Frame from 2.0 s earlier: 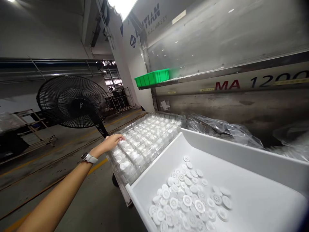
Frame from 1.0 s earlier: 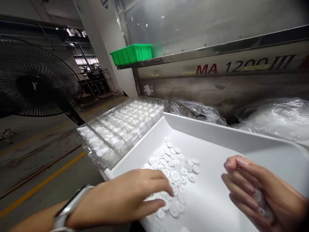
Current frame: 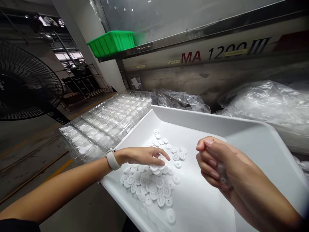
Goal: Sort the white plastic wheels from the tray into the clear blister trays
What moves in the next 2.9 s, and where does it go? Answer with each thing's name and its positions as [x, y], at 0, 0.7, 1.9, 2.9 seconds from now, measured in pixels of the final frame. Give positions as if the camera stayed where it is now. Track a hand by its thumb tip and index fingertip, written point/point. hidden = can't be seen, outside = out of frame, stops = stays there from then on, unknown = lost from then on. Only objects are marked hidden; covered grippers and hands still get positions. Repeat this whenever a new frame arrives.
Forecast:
bunch of white plastic wheels: [157, 167] [163, 173] [167, 184] [168, 182]
left hand: [166, 164]/[168, 161] [159, 159]/[160, 154] [159, 168]/[169, 162] [163, 169]/[171, 161]
right hand: [201, 138]/[198, 154] [177, 177]/[169, 178] [182, 181]/[171, 167] [187, 179]/[176, 174]

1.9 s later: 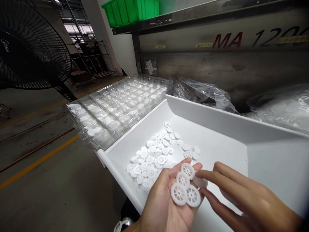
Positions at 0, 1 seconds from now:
left hand: [177, 167]/[186, 161] [184, 170]/[189, 160]
right hand: [207, 189]/[194, 170] [214, 188]/[200, 179]

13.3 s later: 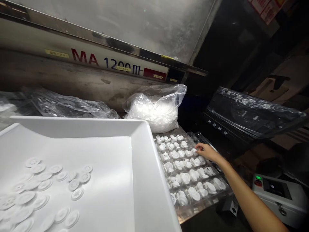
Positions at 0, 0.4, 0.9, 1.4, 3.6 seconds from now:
white plastic wheel: hidden hidden hidden [52, 197] outside

